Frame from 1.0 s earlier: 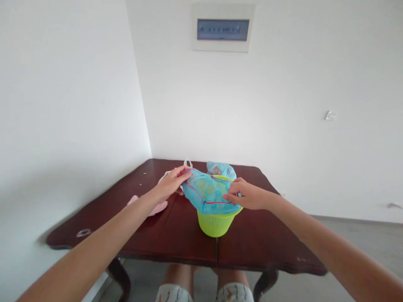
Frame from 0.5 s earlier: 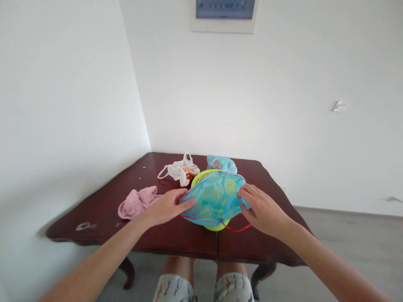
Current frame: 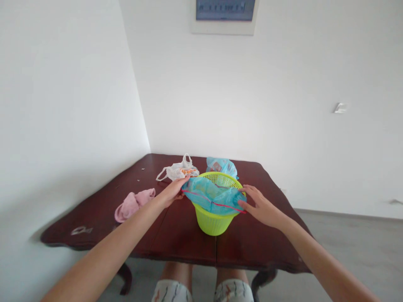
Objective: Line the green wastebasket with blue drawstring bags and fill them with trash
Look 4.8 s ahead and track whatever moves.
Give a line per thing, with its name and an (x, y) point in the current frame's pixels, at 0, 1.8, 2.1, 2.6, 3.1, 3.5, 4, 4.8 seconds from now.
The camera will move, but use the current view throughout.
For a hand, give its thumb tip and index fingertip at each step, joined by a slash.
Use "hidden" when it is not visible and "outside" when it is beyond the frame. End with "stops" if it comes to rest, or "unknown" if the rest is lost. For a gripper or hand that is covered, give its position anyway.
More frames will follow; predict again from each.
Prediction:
blue drawstring bag with red string: (213, 195) (219, 192) (219, 193) (220, 198) (221, 204) (220, 205) (218, 202) (218, 202)
right hand: (239, 202)/(238, 192) (229, 178)/(233, 179) (227, 180)/(228, 182) (242, 191)/(240, 191) (250, 204)/(247, 202) (248, 216)/(249, 222) (241, 228)/(232, 223) (246, 215)/(239, 202)

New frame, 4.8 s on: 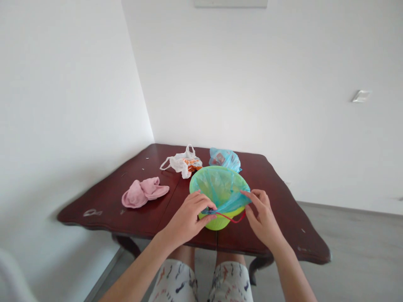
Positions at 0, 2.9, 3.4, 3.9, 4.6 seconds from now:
white plastic bag with orange print: (184, 163) (184, 163) (191, 159) (191, 143) (241, 161)
left hand: (215, 214)/(216, 212) (195, 160)/(186, 154) (197, 171)/(192, 170) (190, 146)/(188, 147) (247, 189)/(245, 150)

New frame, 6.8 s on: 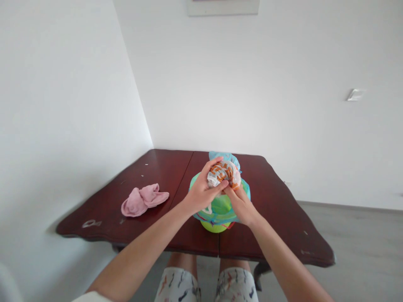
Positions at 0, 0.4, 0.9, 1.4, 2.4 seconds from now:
white plastic bag with orange print: (224, 174) (220, 185) (218, 195) (221, 202) (221, 202)
left hand: (231, 184)/(223, 160) (213, 191)/(221, 174) (214, 194)/(226, 182) (215, 199)/(218, 198) (189, 203)/(198, 193)
right hand: (223, 183)/(219, 170) (220, 198)/(216, 167) (241, 188)/(238, 180) (275, 222)/(274, 223) (247, 216)/(248, 210)

